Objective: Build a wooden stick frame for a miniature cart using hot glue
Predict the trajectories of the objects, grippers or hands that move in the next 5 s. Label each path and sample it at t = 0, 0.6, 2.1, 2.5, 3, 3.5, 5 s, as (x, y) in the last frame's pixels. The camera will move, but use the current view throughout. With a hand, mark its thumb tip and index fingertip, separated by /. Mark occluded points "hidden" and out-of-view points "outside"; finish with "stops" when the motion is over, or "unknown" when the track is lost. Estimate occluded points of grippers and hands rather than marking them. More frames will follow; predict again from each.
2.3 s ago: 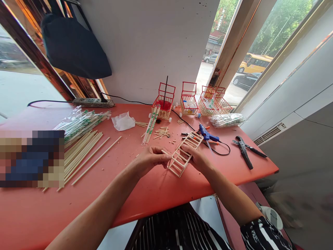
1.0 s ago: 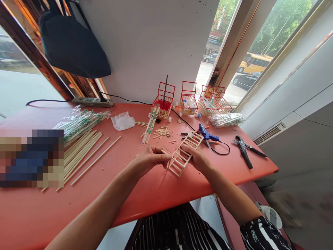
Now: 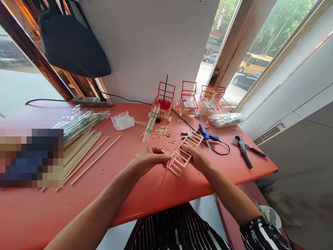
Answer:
left hand: (173, 157)/(170, 160) (172, 157)/(170, 160) (164, 142)/(163, 149) (163, 152)/(160, 159) (180, 167)/(180, 168) (185, 165)/(183, 173) (185, 166)/(183, 175)

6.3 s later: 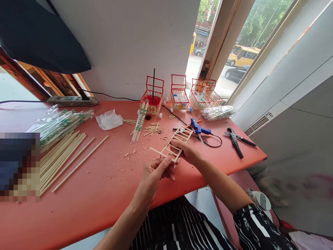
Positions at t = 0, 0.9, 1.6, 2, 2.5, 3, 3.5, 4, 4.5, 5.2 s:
left hand: (174, 157)/(175, 166) (173, 158)/(175, 167) (174, 157)/(175, 167) (174, 158)/(175, 167) (173, 158)/(175, 168) (173, 158)/(175, 167) (173, 158)/(175, 168) (174, 158)/(175, 167) (174, 158)/(176, 167) (163, 163)/(163, 162)

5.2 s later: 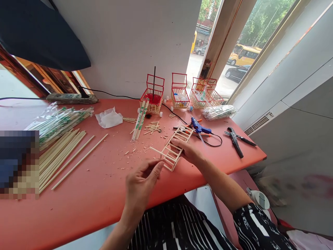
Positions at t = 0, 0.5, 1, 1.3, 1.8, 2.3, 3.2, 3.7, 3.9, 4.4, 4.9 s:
left hand: (164, 162)/(163, 161) (159, 159)/(161, 148) (159, 158)/(163, 150) (159, 157)/(163, 149) stops

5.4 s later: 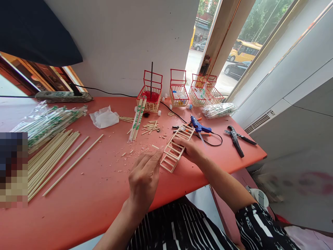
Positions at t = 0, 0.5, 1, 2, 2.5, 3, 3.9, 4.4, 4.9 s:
left hand: (159, 158)/(165, 148) (158, 158)/(165, 149) (158, 159)/(165, 149) (159, 158)/(164, 151) (160, 158)/(164, 151) (159, 162)/(166, 150) (167, 169)/(178, 159) stops
right hand: (172, 139)/(178, 143) (172, 139)/(178, 142) (172, 139)/(178, 143) (174, 137)/(174, 143) (180, 132)/(172, 145) (173, 139)/(171, 144) stops

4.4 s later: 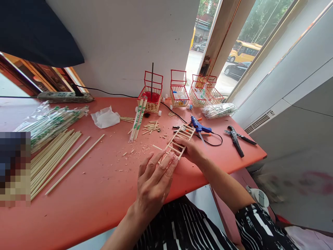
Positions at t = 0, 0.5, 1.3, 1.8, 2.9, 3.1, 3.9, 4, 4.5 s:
right hand: (173, 139)/(172, 141) (173, 139)/(173, 142) (173, 139)/(175, 143) (173, 139)/(176, 144) (173, 139)/(177, 145) stops

